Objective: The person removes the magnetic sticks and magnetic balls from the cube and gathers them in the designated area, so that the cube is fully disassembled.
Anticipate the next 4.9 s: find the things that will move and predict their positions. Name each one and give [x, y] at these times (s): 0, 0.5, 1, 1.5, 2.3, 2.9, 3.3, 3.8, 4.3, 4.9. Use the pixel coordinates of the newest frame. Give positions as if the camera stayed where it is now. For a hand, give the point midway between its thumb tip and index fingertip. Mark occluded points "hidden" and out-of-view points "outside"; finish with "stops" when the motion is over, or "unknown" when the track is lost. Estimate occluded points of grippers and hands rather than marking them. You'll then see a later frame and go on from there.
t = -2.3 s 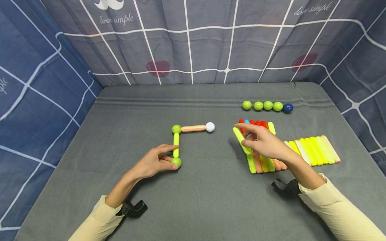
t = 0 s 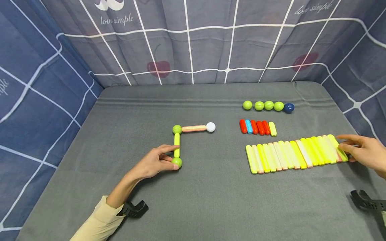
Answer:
green magnetic ball: [177, 163] [177, 163] [190, 168] [204, 164] [205, 164] [220, 160] [221, 158] [221, 158] [228, 154] [266, 135]
long yellow-green magnetic stick: [177, 145] [177, 145] [183, 150] [191, 151] [192, 152] [201, 155] [202, 158] stops
green magnetic ball: [177, 129] [177, 129] [177, 135] [178, 138] [179, 140] [183, 151] [183, 158] stops
long peach magnetic stick: [194, 129] [194, 129] [193, 130] [191, 128] [191, 129] [189, 136] [184, 141] stops
white magnetic ball: [210, 127] [210, 127] [208, 124] [203, 118] [202, 119] [194, 122] [184, 127] stops
left hand: [177, 158] [177, 159] [186, 161] [192, 160] [186, 155] [182, 154] [184, 159] stops
right hand: [344, 142] [346, 135] [291, 136] [227, 153] [202, 167] [216, 162] [217, 161] [217, 161] [225, 155] [264, 134]

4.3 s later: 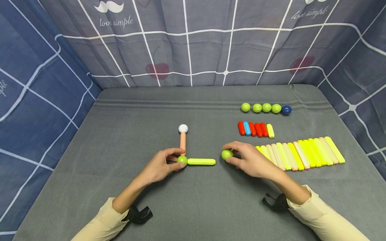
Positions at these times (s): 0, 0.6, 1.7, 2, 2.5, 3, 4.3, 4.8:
green magnetic ball: [227, 155] [264, 137] [295, 111] stops
long yellow-green magnetic stick: [201, 161] [201, 161] [200, 161] [200, 161] [200, 161] [199, 161] [199, 164] [220, 165]
right hand: [224, 157] [263, 136] [297, 108] [299, 106] [280, 113] [230, 146] [206, 169] [225, 168]

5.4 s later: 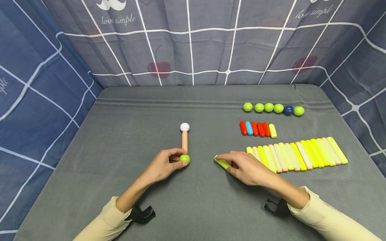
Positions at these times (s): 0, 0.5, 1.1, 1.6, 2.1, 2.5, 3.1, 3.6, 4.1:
long yellow-green magnetic stick: [225, 165] [240, 167] [246, 163] [242, 159] stops
green magnetic ball: [185, 159] [185, 160] [185, 161] [198, 166] [204, 167] [205, 168] [212, 166] [216, 165] [217, 160]
long peach magnetic stick: [185, 143] [185, 143] [181, 144] [185, 152] [190, 154] [191, 156] [196, 157] [197, 161] [197, 161]
white magnetic ball: [185, 127] [184, 127] [177, 130] [174, 141] [177, 142] [177, 144] [180, 149] [178, 158] [178, 157]
left hand: [185, 160] [185, 160] [186, 161] [192, 163] [195, 165] [191, 160] [183, 156] [180, 161] [179, 160]
right hand: [222, 165] [236, 163] [246, 164] [227, 163] [202, 170] [203, 171] [210, 169] [212, 168] [213, 161]

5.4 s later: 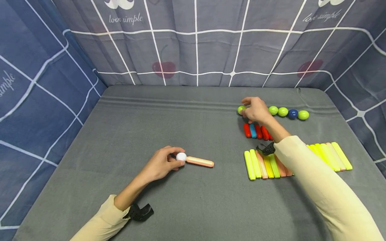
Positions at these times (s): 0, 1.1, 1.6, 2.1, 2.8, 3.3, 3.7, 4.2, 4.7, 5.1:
long peach magnetic stick: [200, 162] [201, 163] [206, 165] [215, 167] [219, 166] [226, 167] [239, 165] [243, 165] stops
white magnetic ball: [181, 157] [183, 158] [182, 157] [183, 158] [183, 157] [182, 157] [182, 157] [182, 157] [183, 155] [208, 131]
left hand: [183, 160] [184, 160] [182, 159] [183, 160] [183, 160] [183, 160] [182, 159] [182, 160] [185, 156] [208, 132]
right hand: [241, 107] [204, 167] [209, 167] [215, 171] [220, 172] [225, 176] [239, 173] [245, 173] stops

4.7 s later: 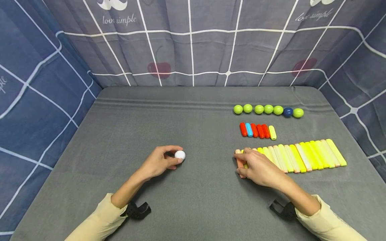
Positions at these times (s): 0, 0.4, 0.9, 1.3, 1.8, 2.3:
white magnetic ball: [180, 155] [205, 131] [225, 111] stops
left hand: [181, 157] [204, 132] [224, 111] stops
right hand: [240, 173] [239, 172] [236, 169] stops

